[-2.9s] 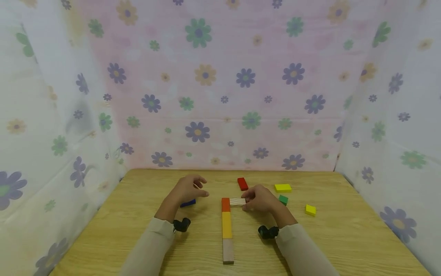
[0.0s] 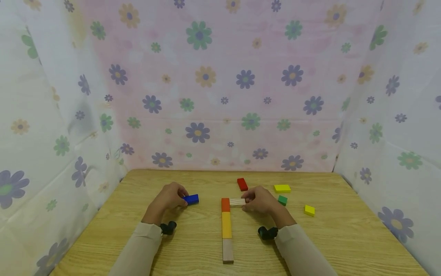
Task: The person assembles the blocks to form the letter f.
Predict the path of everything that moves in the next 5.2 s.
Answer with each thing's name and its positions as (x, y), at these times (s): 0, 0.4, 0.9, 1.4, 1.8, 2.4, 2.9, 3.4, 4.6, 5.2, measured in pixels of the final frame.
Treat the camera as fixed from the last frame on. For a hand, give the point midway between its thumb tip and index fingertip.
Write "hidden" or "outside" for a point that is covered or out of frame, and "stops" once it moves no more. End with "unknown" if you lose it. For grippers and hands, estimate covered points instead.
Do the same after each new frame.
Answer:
blue rectangular block: (191, 199) (195, 199) (201, 199) (205, 201) (211, 201) (213, 202) stops
left hand: (191, 202) (195, 201) (202, 201) (206, 203) (211, 203) stops

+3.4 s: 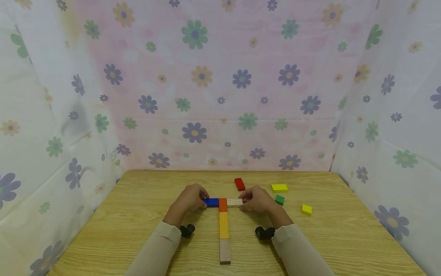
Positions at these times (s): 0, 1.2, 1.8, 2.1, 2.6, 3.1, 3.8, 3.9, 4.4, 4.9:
right hand: (243, 205) (243, 205) (243, 205) (242, 205) (243, 204) (245, 192) stops

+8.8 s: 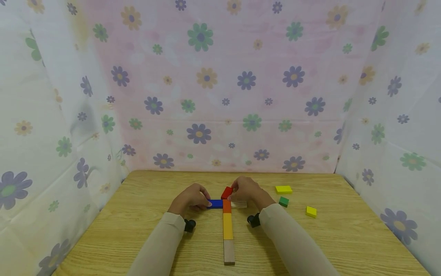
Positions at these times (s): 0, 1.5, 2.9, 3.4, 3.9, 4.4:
right hand: (234, 196) (234, 192) (258, 185) (250, 190) (235, 197) (232, 195)

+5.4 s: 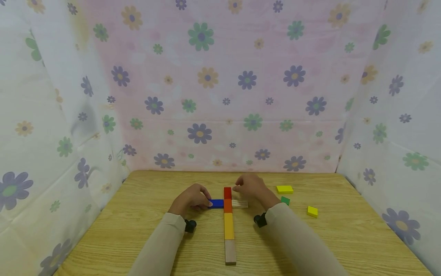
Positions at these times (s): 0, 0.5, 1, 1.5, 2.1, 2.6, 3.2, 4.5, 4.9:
long bright yellow block: (285, 189) (285, 189) (285, 189) (285, 189) (284, 189) (284, 188) (279, 186) (252, 182) (246, 183)
right hand: (239, 189) (260, 185) (280, 187) (290, 188) (294, 191) (294, 191) (288, 187) (260, 182) (255, 182)

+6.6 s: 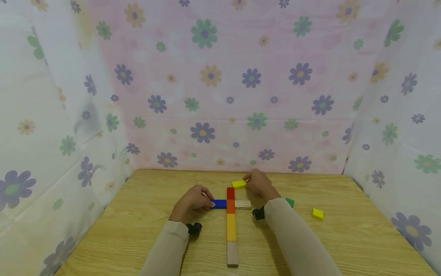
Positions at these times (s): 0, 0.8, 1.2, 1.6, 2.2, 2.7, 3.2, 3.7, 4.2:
right hand: (248, 183) (248, 183) (248, 183) (248, 183) (248, 184) (251, 182) (257, 178) (262, 179) (268, 183)

